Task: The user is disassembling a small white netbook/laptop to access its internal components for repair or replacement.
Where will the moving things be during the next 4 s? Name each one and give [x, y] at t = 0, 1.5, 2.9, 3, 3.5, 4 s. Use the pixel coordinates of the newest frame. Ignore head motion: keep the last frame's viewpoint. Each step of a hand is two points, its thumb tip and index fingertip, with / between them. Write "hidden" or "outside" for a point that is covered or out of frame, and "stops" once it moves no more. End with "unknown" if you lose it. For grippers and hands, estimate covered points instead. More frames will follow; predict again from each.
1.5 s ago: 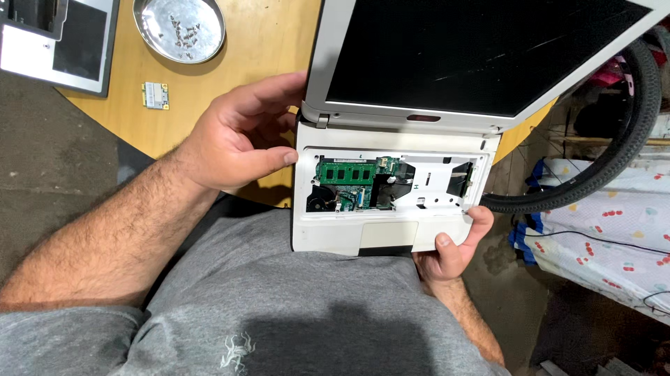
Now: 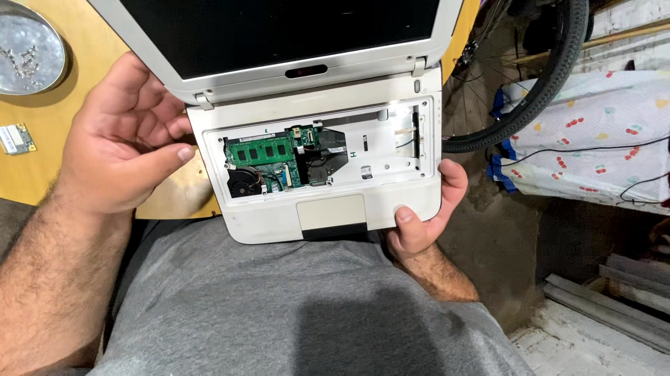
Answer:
small white netbook: [314, 120] [286, 163] [224, 91] [221, 93] [249, 95] [256, 93]
left hand: [194, 147]/[179, 50] [152, 176]/[160, 131] [175, 155]/[62, 59] [170, 142]/[69, 33] [158, 133]/[94, 47] [161, 134]/[100, 49]
right hand: [404, 213]/[445, 165] [437, 252]/[471, 229] [404, 81]/outside [576, 25]/outside outside outside

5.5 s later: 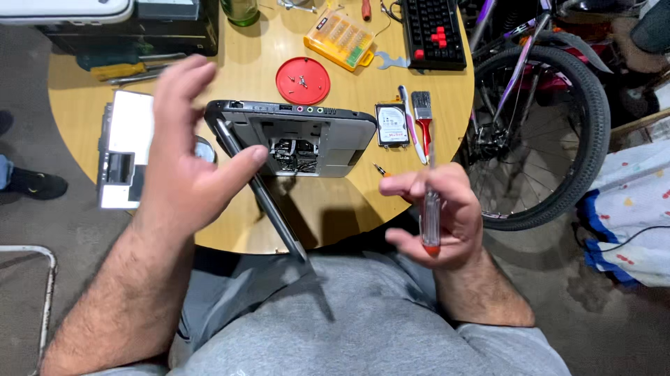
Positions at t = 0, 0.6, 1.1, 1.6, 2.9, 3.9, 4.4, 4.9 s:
small white netbook: [283, 157] [280, 166] [267, 162] [256, 157] [254, 161] [266, 178] [287, 172] [283, 172]
clear screwdriver with orange cap: [430, 204] [378, 161] [379, 193] [377, 185] [379, 189] [436, 190] [425, 226] [423, 217]
left hand: [262, 150]/[217, 68] [236, 177]/[257, 108] [208, 112]/[245, 99] [205, 105]/[245, 106] [206, 117]/[248, 115] [199, 119]/[238, 115] [231, 116]/[260, 122] [229, 116]/[259, 122]
right hand: [394, 240]/[430, 178] [360, 151]/[353, 155] [348, 199]/[345, 169] [348, 180]/[352, 163] [352, 174]/[348, 171] [418, 178]/[411, 152] [399, 219]/[395, 201] [401, 211]/[392, 200]

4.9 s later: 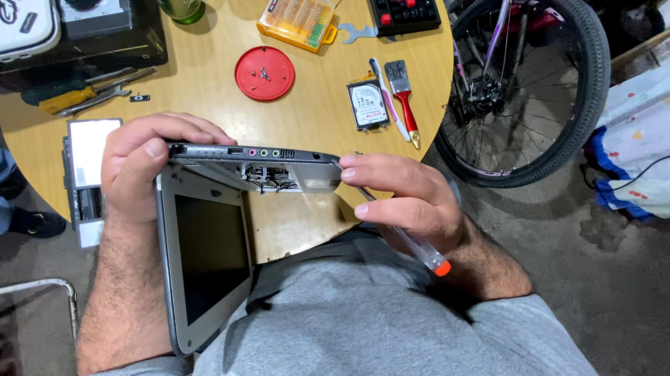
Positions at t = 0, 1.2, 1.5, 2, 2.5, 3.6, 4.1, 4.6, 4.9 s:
small white netbook: [236, 198] [217, 202] [218, 202] [221, 202] [218, 202] [213, 208] stops
clear screwdriver with orange cap: [398, 225] [417, 191] [385, 245] [375, 234] [363, 232] [366, 235] [384, 208] [386, 203] [396, 205]
right hand: [372, 223]/[362, 210] [375, 189]/[372, 177] [338, 215]/[345, 213] [338, 203]/[338, 206] [320, 196]/[323, 207] [311, 202]/[317, 206] [335, 196]/[339, 195] [340, 202]/[345, 196] [346, 201]/[359, 199]

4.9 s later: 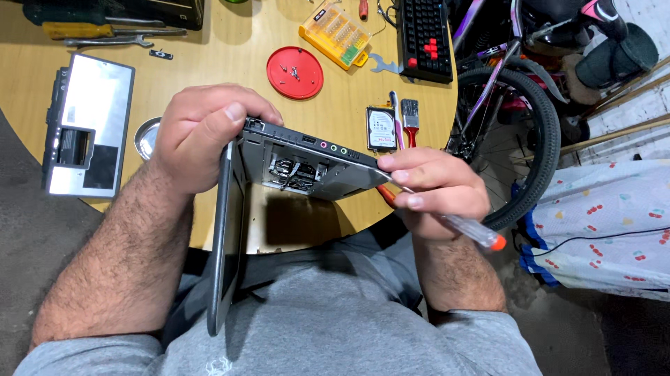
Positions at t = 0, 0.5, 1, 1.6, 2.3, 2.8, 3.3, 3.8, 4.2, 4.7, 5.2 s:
small white netbook: [272, 180] [269, 179] [270, 182] [266, 187] [266, 184] [264, 184] [264, 183] [258, 187] [266, 185] [258, 189] [260, 189]
clear screwdriver with orange cap: [445, 214] [415, 228] [409, 219] [401, 211] [369, 225] [383, 220] [374, 224] [388, 224] [392, 209] [377, 230] [382, 217]
right hand: [397, 202]/[408, 202] [376, 203]/[374, 202] [365, 193]/[362, 193] [356, 188]/[355, 182] [338, 184]/[336, 191] [339, 188]/[342, 190] [337, 188]/[338, 191] [342, 192]/[345, 192] [338, 184]/[341, 183] [332, 203]/[328, 195] [325, 180]/[323, 189]

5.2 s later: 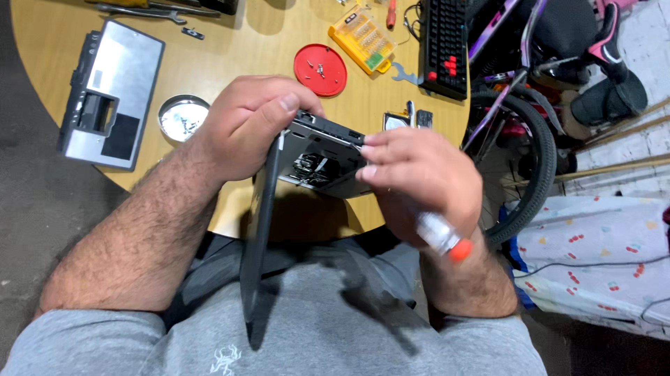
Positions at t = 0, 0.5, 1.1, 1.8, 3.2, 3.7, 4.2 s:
small white netbook: [301, 175] [300, 175] [292, 178] [292, 179] [306, 171] [326, 171] [330, 170]
clear screwdriver with orange cap: [421, 214] [380, 231] [392, 220] [367, 226] [507, 228] [483, 240] [457, 247]
right hand: [369, 173]/[364, 182] [346, 174]/[348, 178] [347, 184]/[348, 185] [340, 180]/[335, 173] [453, 198]/[472, 193] [439, 210]/[452, 208] [429, 212]/[434, 203]

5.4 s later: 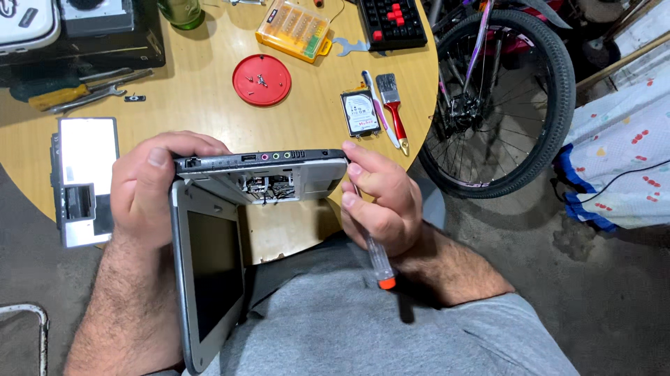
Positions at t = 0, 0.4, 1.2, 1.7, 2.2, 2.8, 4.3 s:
small white netbook: [243, 204] [243, 205] [243, 206] [253, 203] [257, 191] [277, 188] [255, 203]
clear screwdriver with orange cap: [370, 232] [419, 198] [386, 198] [394, 199] [373, 195] [341, 140] [301, 163]
left hand: [162, 151]/[212, 154] [160, 149]/[209, 155] [165, 142]/[211, 149] [176, 133]/[221, 143] [160, 112]/[203, 119] [180, 159]/[204, 146] [178, 188]/[207, 166]
right hand: [346, 190]/[346, 199] [371, 178]/[376, 184] [363, 185]/[351, 179] [344, 190]/[361, 174] [342, 177]/[346, 165] [310, 133]/[312, 113] [273, 160]/[271, 140]

